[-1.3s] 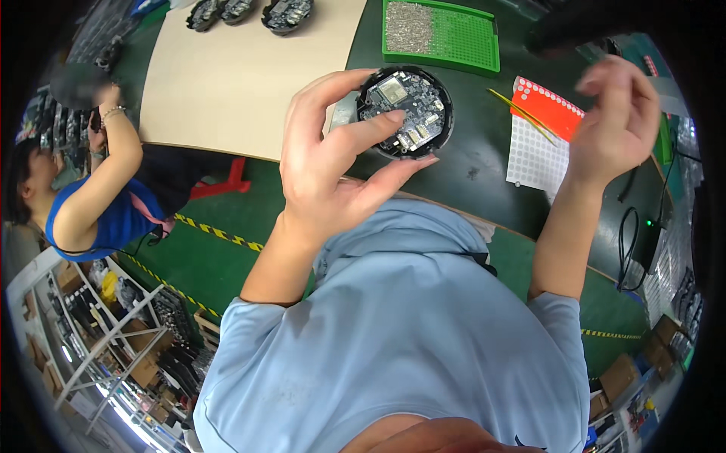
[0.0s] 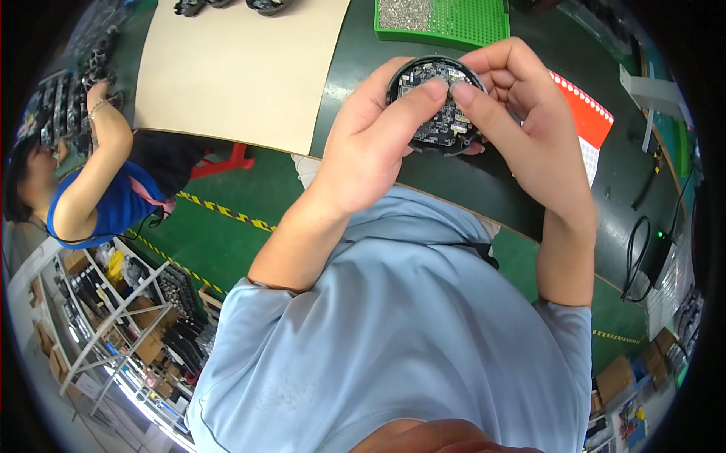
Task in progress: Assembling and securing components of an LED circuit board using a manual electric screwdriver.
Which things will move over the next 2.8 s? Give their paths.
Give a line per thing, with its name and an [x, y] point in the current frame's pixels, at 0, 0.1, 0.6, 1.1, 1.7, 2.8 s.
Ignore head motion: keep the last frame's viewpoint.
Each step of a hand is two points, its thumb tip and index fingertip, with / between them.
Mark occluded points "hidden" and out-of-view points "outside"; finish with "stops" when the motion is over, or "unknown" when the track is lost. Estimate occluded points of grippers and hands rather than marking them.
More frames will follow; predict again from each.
round black housing with circuit board: [438, 105] [433, 106] [434, 107] [429, 103] [430, 104] [416, 102]
left hand: [433, 82]/[458, 80] [429, 81]/[453, 80] [431, 85]/[451, 79] [420, 75]/[446, 71] [423, 80]/[445, 78] [424, 96]/[427, 37]
right hand: [455, 89]/[456, 74] [452, 94]/[456, 79] [456, 91]/[456, 78] [453, 84]/[456, 72] [451, 87]/[453, 78] [534, 76]/[537, 64]

